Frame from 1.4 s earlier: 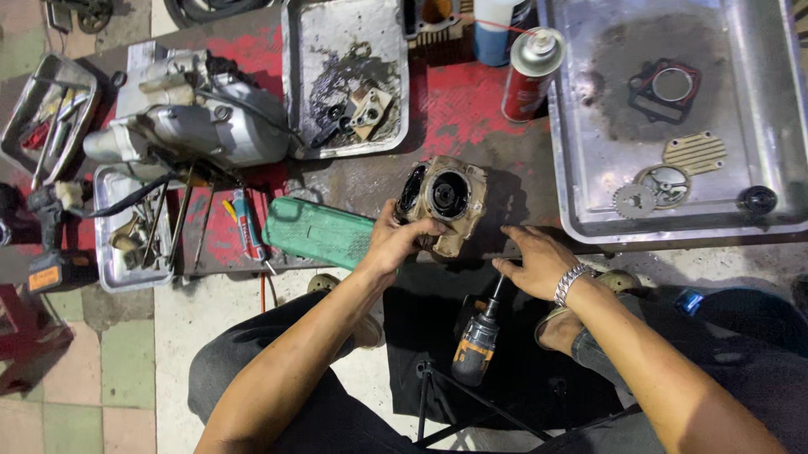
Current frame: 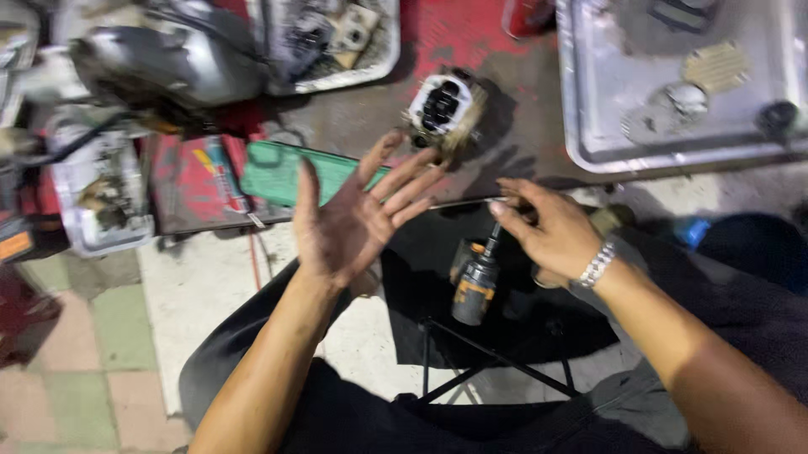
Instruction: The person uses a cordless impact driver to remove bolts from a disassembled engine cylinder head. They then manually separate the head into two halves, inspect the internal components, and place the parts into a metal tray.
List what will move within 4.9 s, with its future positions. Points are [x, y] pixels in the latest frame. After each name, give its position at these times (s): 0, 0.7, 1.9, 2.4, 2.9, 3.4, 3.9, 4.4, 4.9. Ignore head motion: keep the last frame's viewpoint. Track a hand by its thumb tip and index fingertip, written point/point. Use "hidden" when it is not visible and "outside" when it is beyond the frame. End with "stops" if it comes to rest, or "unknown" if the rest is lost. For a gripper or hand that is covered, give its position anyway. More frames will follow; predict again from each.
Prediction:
black cloth with cartoon print: hidden hidden hidden hidden hidden hidden outside outside [732, 318]
left hand: [296, 162]/[401, 134] [392, 290]/[414, 268] [358, 413]/[393, 412] [363, 417]/[393, 425] [405, 397]/[432, 403] outside outside outside [670, 334]/[654, 319]
right hand: [494, 213]/[501, 186] [505, 292]/[516, 257] unknown

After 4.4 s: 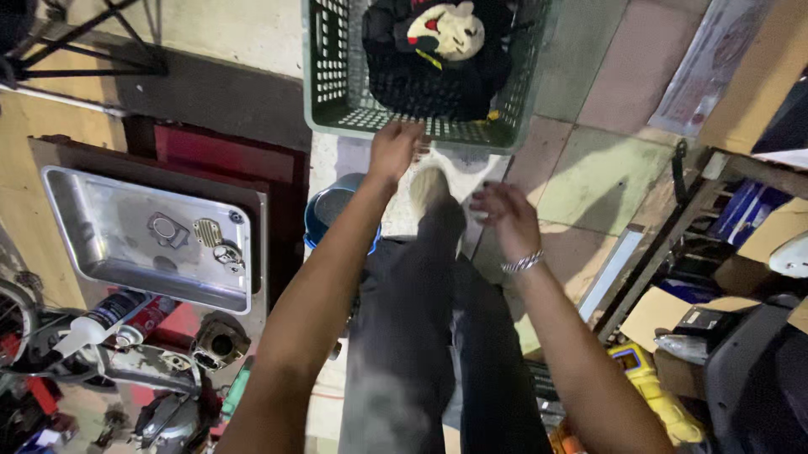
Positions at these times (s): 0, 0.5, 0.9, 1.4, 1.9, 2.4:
black cloth with cartoon print: [436, 54] [422, 138] [425, 140] [423, 108] [424, 97] [476, 31]
left hand: [421, 129]/[420, 132] [438, 176]/[422, 177] [457, 218]/[451, 230] [454, 205]/[447, 184] [459, 171]/[437, 168] [481, 147]/[440, 123]
right hand: [488, 192]/[482, 186] [474, 183]/[472, 189] [441, 186]/[460, 189] [437, 170]/[432, 169] [463, 151]/[467, 165] [544, 113]/[544, 105]

